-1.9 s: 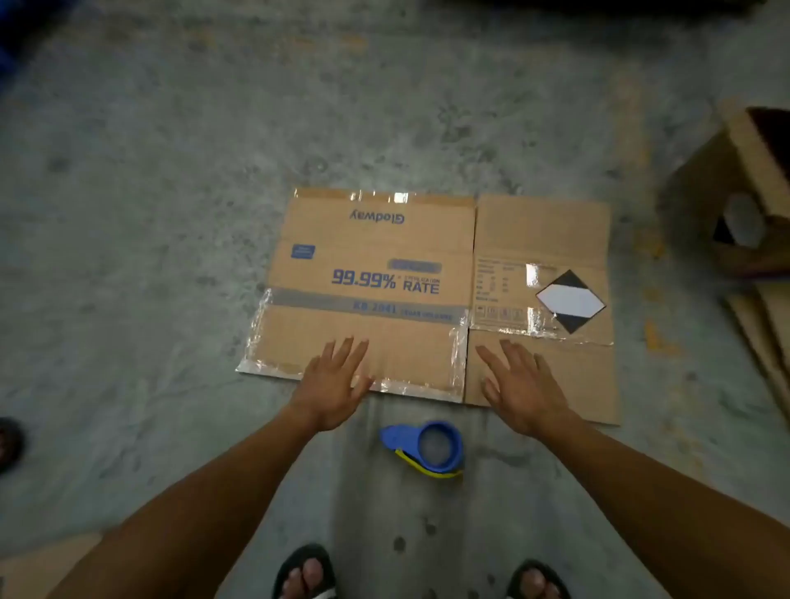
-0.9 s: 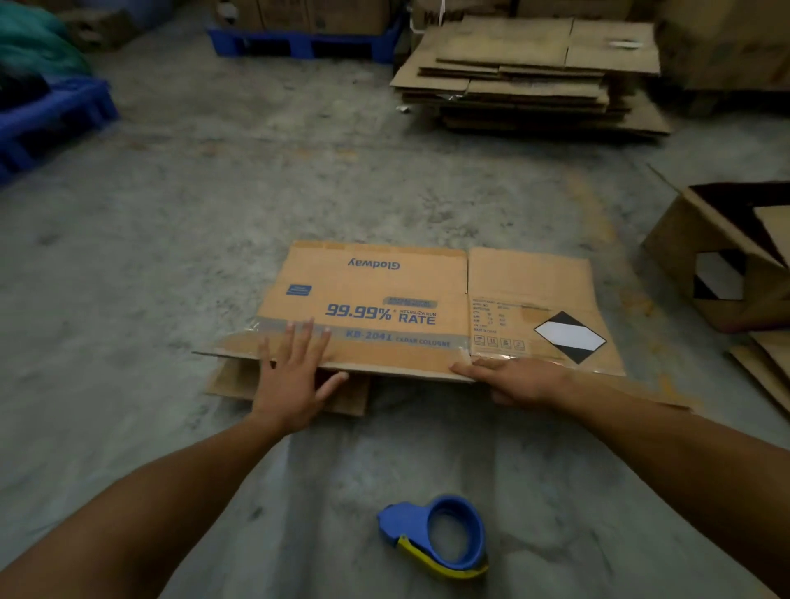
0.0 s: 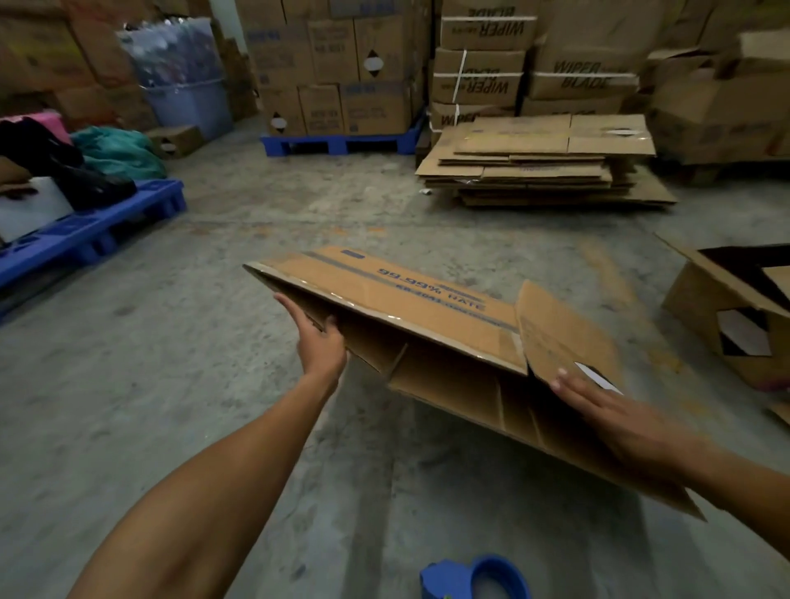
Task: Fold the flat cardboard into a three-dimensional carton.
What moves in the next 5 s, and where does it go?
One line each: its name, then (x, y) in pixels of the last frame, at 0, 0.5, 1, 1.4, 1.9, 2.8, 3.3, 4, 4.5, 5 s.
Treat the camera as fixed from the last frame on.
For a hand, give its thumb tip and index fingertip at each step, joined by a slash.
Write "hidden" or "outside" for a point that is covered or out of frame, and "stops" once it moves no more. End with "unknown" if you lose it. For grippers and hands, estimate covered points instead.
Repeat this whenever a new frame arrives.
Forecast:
brown Glodway cardboard carton: (469, 352) (471, 286) (449, 333) (446, 340) (450, 341) (448, 359) (448, 394) (447, 403) (456, 400) (454, 403)
left hand: (330, 318)/(272, 293) (287, 251)/(258, 214) (267, 213)/(269, 187) (294, 219)/(276, 203) (306, 235)/(281, 211) (395, 399)/(397, 353) (370, 381)/(351, 365) (390, 418)/(371, 385) (391, 430)/(369, 386) (397, 412)/(421, 408)
right hand: (576, 419)/(562, 371) (598, 254)/(613, 173) (593, 211)/(599, 168) (586, 204)/(599, 185) (539, 219)/(556, 185) (523, 356)/(537, 336) (525, 415)/(562, 371) (503, 387)/(539, 356) (478, 279)/(497, 242) (476, 329)/(494, 360)

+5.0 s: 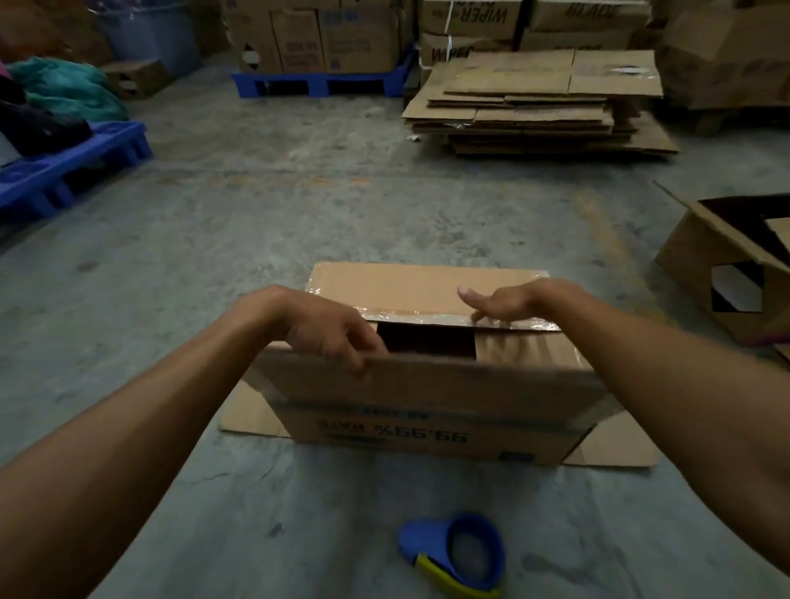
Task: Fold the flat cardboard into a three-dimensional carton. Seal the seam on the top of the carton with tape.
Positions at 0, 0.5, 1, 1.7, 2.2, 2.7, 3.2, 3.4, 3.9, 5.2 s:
brown Glodway cardboard carton: (432, 364) (434, 357) (430, 381) (438, 385) (438, 389) (443, 385) (443, 402) stops
blue and yellow tape dispenser: (454, 552) (454, 552) (454, 552) (430, 571) (437, 546) (390, 552) (471, 329) (486, 328) (486, 336) (404, 341)
left hand: (367, 376)/(394, 370) (359, 326)/(348, 301) (354, 369)/(337, 333) (358, 375)/(347, 336) (359, 375)/(347, 335) (353, 372)/(347, 333) (382, 273)/(407, 318) (416, 283)/(430, 318) (418, 328)/(431, 335) (270, 344)/(275, 348)
right hand: (458, 285)/(478, 318) (487, 328)/(496, 306) (512, 332)/(524, 309) (420, 556)/(388, 510) (478, 587)/(408, 521) (368, 534)/(335, 491) (464, 285)/(433, 271) (482, 278)/(445, 267) (474, 292)/(445, 279) (385, 327)/(370, 312)

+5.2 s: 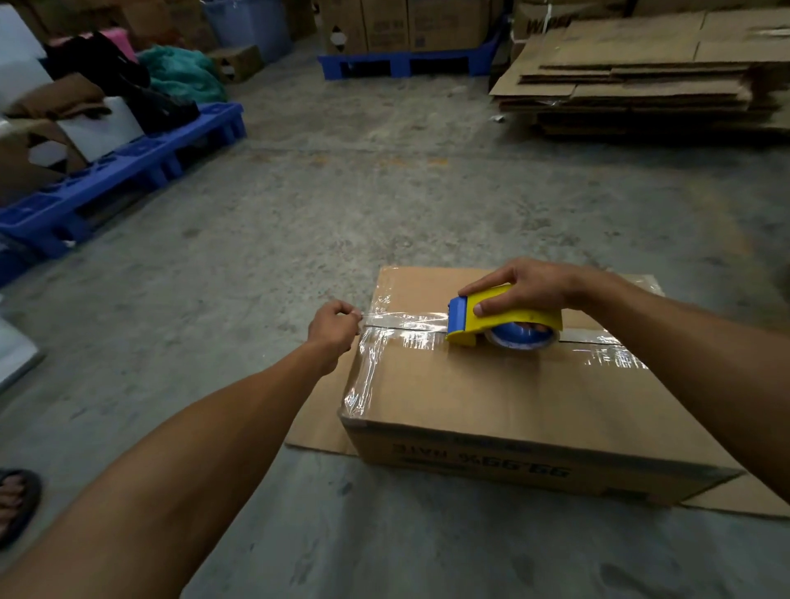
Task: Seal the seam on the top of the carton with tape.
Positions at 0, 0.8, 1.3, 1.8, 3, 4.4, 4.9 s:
brown Glodway cardboard carton: (531, 383) (531, 383) (536, 383) (542, 380) (527, 374) (531, 366) (461, 398)
blue and yellow tape dispenser: (504, 320) (501, 323) (512, 326) (592, 328) (661, 333) outside (771, 347)
left hand: (355, 313)/(359, 318) (387, 324)/(382, 303) (429, 348)/(417, 311) (508, 360)/(498, 321) (608, 377)/(573, 326) (728, 374)/(714, 366) (669, 399)/(655, 397)
right hand: (476, 305)/(459, 290) (469, 311)/(453, 299) (485, 309)/(464, 301) (552, 326)/(528, 310) (631, 326)/(595, 311) (765, 428)/(720, 395) (725, 333)/(702, 309)

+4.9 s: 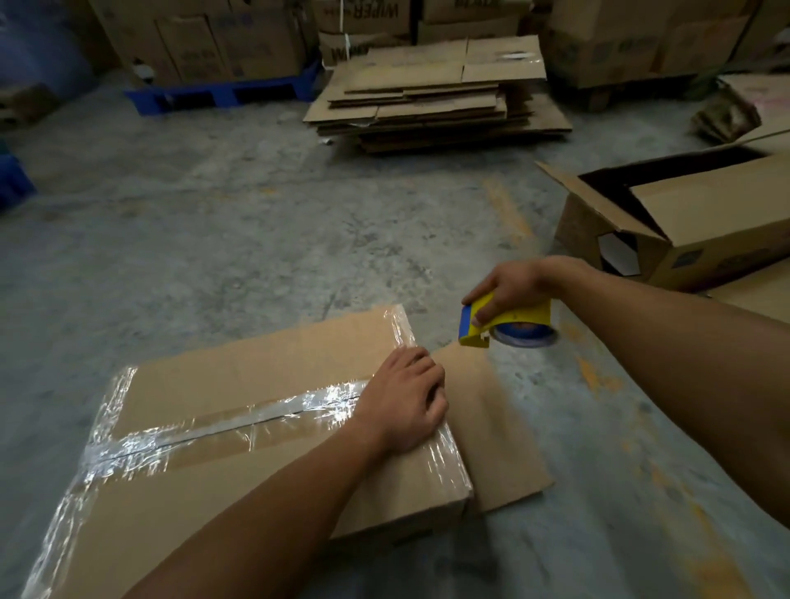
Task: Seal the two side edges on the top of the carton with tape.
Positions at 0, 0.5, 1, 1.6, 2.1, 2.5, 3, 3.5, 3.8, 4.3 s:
brown Glodway cardboard carton: (265, 451) (298, 450) (298, 450) (298, 450) (298, 450) (298, 450) (294, 439) (284, 442) (273, 450) (256, 453)
blue and yellow tape dispenser: (507, 322) (415, 297) (395, 291) (433, 303) (432, 375) (417, 374) (414, 374) (417, 377) (429, 416) (442, 444)
left hand: (443, 391)/(437, 391) (322, 262)/(351, 310) (331, 271)/(348, 300) (375, 297)/(380, 304) (403, 285)/(403, 292) (396, 288)/(395, 297) (397, 300)/(391, 307) (400, 302)/(403, 308) (400, 308)/(407, 299) (403, 376)/(429, 353)
right hand: (472, 321)/(463, 301) (402, 260)/(380, 244) (372, 247)/(358, 229) (410, 274)/(398, 247) (409, 351)/(430, 310) (393, 349)/(415, 313) (390, 347)/(410, 313) (392, 346)/(415, 319) (404, 379)/(427, 353) (414, 400)/(435, 376)

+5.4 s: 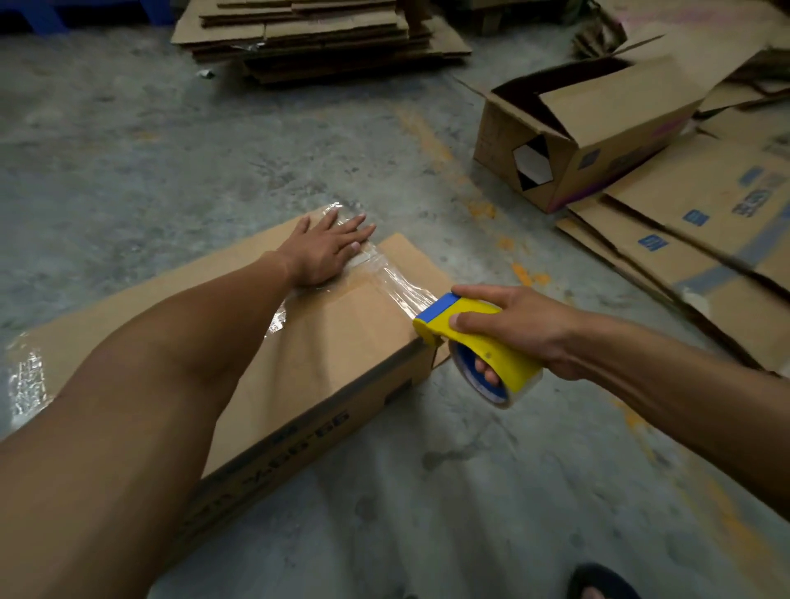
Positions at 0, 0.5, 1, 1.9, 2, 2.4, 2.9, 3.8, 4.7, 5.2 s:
brown Glodway cardboard carton: (247, 371) (236, 371) (235, 376) (213, 364) (214, 359) (245, 375) (231, 377) (228, 347) (224, 353) (228, 376)
blue and yellow tape dispenser: (479, 346) (461, 335) (474, 363) (480, 311) (476, 291) (366, 260) (267, 263) (395, 202) (351, 199) (191, 252)
left hand: (355, 245)/(370, 224) (395, 288)/(413, 268) (393, 285)/(412, 270) (439, 293)/(435, 276) (415, 278)/(413, 251) (167, 343)/(167, 305) (157, 352)/(145, 309) (343, 210)/(335, 214) (341, 254)/(351, 232) (110, 383)/(123, 337)
right hand: (449, 320)/(446, 286) (439, 308)/(442, 277) (452, 350)/(452, 324) (455, 296)/(472, 273) (446, 272)/(464, 249) (344, 248)/(350, 209) (234, 249)/(246, 204) (375, 185)/(388, 151) (319, 177)/(343, 140) (136, 233)/(160, 182)

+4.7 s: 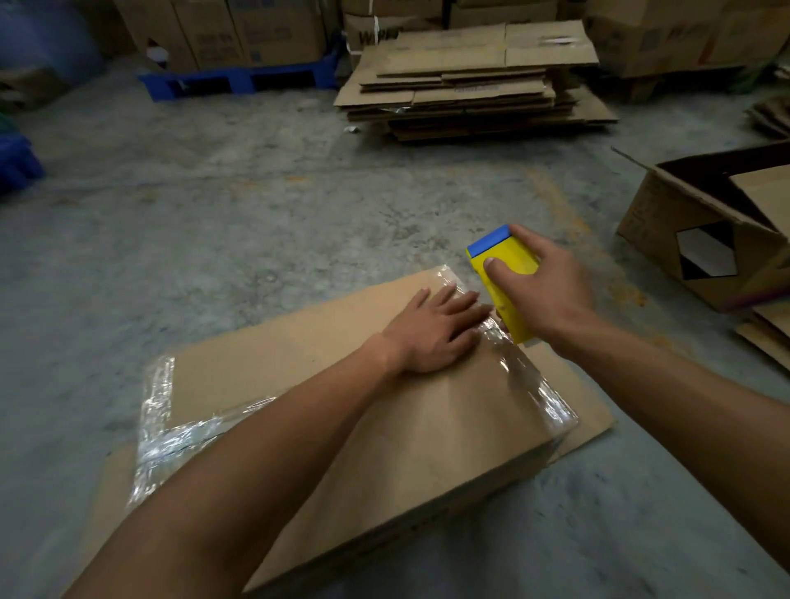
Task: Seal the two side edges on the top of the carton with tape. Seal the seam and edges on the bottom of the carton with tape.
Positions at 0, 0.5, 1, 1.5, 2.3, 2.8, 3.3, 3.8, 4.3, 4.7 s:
brown Glodway cardboard carton: (346, 426) (343, 462) (400, 465) (485, 464) (455, 509) stops
blue and yellow tape dispenser: (507, 280) (346, 322) (294, 371) (474, 347) (613, 400) (572, 399) (420, 463) (375, 442) (377, 451) (376, 449)
left hand: (475, 331)/(486, 306) (236, 430)/(255, 381) (273, 444)/(275, 403) (374, 329)/(398, 340) (494, 348)/(509, 355) (466, 368)/(478, 377) (333, 316)/(341, 323) (307, 316)/(314, 323) (293, 313)/(283, 306) (281, 303)/(319, 319)
right hand: (480, 255)/(507, 216) (306, 301)/(332, 247) (261, 354)/(271, 297) (464, 309)/(445, 269) (629, 331)/(553, 318) (566, 345)/(516, 315) (393, 428)/(408, 368) (338, 410)/(359, 351) (337, 417)/(354, 364) (339, 416)/(356, 363)

